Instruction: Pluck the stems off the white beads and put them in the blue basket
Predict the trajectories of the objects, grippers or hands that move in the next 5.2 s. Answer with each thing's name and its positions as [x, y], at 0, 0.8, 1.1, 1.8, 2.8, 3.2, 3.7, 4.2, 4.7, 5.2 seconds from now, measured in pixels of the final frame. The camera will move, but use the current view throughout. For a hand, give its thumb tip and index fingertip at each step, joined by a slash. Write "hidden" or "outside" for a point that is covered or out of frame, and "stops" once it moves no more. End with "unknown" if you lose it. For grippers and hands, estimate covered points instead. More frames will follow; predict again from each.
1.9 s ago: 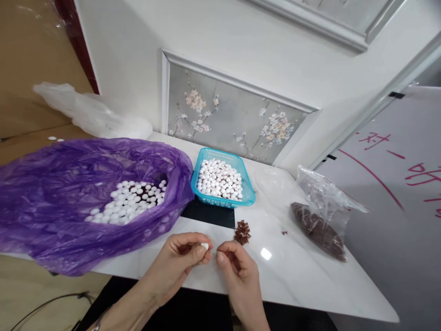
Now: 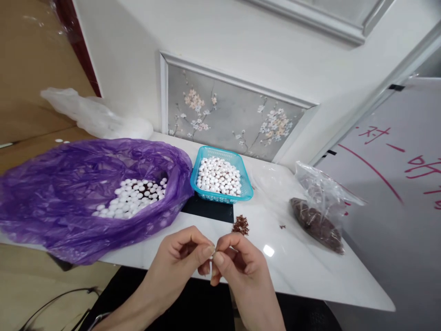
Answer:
white bead: hidden hidden hidden hidden [165, 186] [214, 232] [208, 232] [207, 233] stops
small brown stem: hidden hidden hidden hidden hidden [243, 231] [212, 241] [211, 238] hidden hidden
left hand: [215, 246]/[213, 259] [212, 256]/[216, 243] [213, 252]/[219, 241] [210, 183]/[212, 165] [168, 191]/[170, 187] [215, 233]/[217, 229] [208, 229]/[212, 228] [208, 230]/[211, 231] [209, 230]/[209, 233] [210, 234]/[210, 236]
right hand: [215, 252]/[220, 257] [254, 237]/[250, 239] [250, 240]/[246, 242] [248, 234]/[245, 233] [237, 226]/[233, 226] [244, 232]/[242, 231] [214, 241]/[213, 242] [212, 238]/[210, 243] stops

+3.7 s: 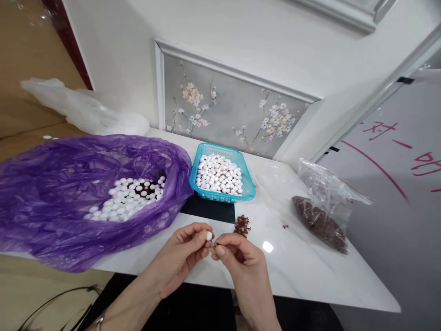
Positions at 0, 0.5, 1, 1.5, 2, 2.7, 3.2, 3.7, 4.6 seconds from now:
white bead: [209, 235] [209, 237] [208, 237] [210, 240] [212, 241] [205, 236] [212, 218] hidden hidden
left hand: [210, 232]/[213, 231] [210, 233]/[212, 235] [210, 234]/[210, 237] [211, 238]/[211, 240] [213, 241]/[214, 244] [207, 237]/[209, 233] [216, 221]/[218, 213] [170, 179]/[180, 171] [154, 191]/[155, 185]
right hand: [216, 246]/[215, 248] [214, 242]/[212, 248] [213, 241]/[211, 248] [212, 241]/[212, 248] [214, 239]/[218, 245] [230, 242]/[224, 249] [254, 227]/[250, 226] [258, 231]/[257, 229] [221, 232]/[218, 230]

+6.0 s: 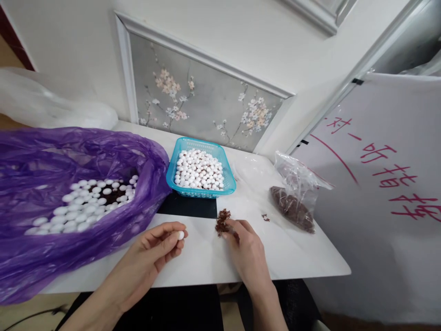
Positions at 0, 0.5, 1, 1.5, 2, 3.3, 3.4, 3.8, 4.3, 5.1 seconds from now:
white bead: [181, 235] [181, 235] [182, 236] [181, 238] [178, 239] [178, 234] [176, 235] [174, 239] [176, 224] hidden
small brown stem: hidden [228, 231] [229, 225] [188, 250] [181, 245] hidden hidden hidden hidden hidden
left hand: [180, 235]/[183, 228] [182, 235]/[185, 229] [181, 237]/[184, 231] [182, 238]/[186, 232] [179, 237]/[181, 236] [176, 235]/[181, 232] [178, 238]/[181, 231] [177, 241]/[180, 239] [177, 223]/[182, 213] [116, 208]/[127, 210]
right hand: [228, 233]/[222, 224] [234, 230]/[234, 235] [239, 227]/[235, 225] [193, 248]/[191, 248] [184, 246]/[184, 251] [239, 200]/[236, 201] [235, 196]/[233, 195] [227, 193]/[228, 190] [210, 243]/[207, 237] [198, 253]/[199, 250]

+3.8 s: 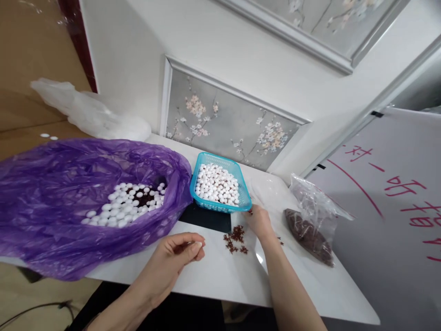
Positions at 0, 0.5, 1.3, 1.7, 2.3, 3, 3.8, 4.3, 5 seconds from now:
white bead: [200, 244] [203, 230] hidden hidden hidden hidden hidden hidden hidden
white bead: hidden hidden hidden [166, 202] [208, 249] [210, 253] [211, 247] [212, 255] [208, 250]
left hand: [202, 245]/[205, 244] [205, 229]/[207, 221] [152, 207]/[160, 211] [168, 204]/[171, 200] [209, 244]/[211, 251] [212, 253]/[211, 253] [209, 250]/[213, 241] [213, 265]/[219, 251] [213, 257]/[212, 246]
right hand: [243, 208]/[245, 205] [229, 253]/[226, 248] [218, 261]/[218, 260] [221, 259]/[217, 260] [220, 252]/[219, 263] [217, 255]/[214, 265] [234, 250]/[231, 248] [250, 248]/[248, 243] [247, 250]/[243, 248]

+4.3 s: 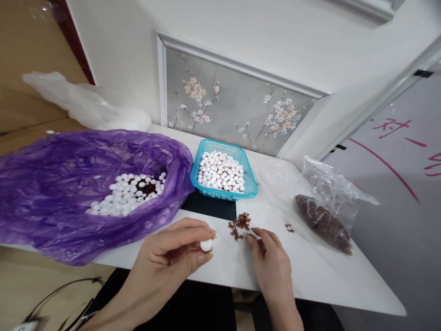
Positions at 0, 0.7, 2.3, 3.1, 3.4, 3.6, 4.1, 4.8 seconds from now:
white bead: hidden hidden hidden [205, 227] [210, 235] [209, 236] [211, 237] [207, 233]
small brown stem: hidden hidden hidden [227, 236] [214, 238] [213, 240] hidden hidden
left hand: [208, 255]/[213, 241] [207, 247]/[206, 235] [150, 184]/[161, 183] [207, 224]/[209, 226] [211, 231]/[213, 233] [210, 232]/[212, 232] [212, 235]/[212, 234] [208, 231]/[211, 232]
right hand: [254, 235]/[252, 230] [250, 237]/[246, 235] [252, 241]/[249, 240] [229, 238]/[227, 240] [215, 239]/[214, 244] [215, 240]/[214, 245] [215, 240]/[213, 247] [230, 233]/[228, 242]

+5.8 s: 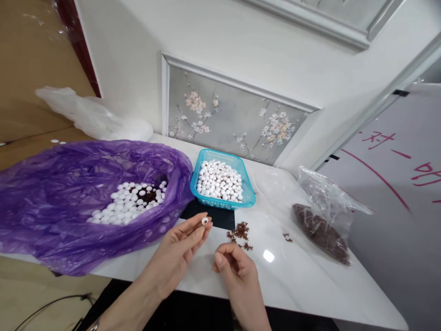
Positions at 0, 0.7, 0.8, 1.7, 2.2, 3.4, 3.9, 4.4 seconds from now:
white bead: hidden hidden hidden hidden hidden [135, 199] [214, 234] [207, 234]
purple plastic bag of white beads: [96, 202] [96, 202] [96, 202] [88, 217] [99, 212] [95, 208] stops
left hand: [206, 228]/[206, 215] [187, 193]/[195, 179] [154, 197]/[165, 190] [145, 212]/[161, 200] [122, 204]/[146, 196] [136, 196]/[142, 198] [215, 231]/[216, 236] [209, 234]/[212, 231]

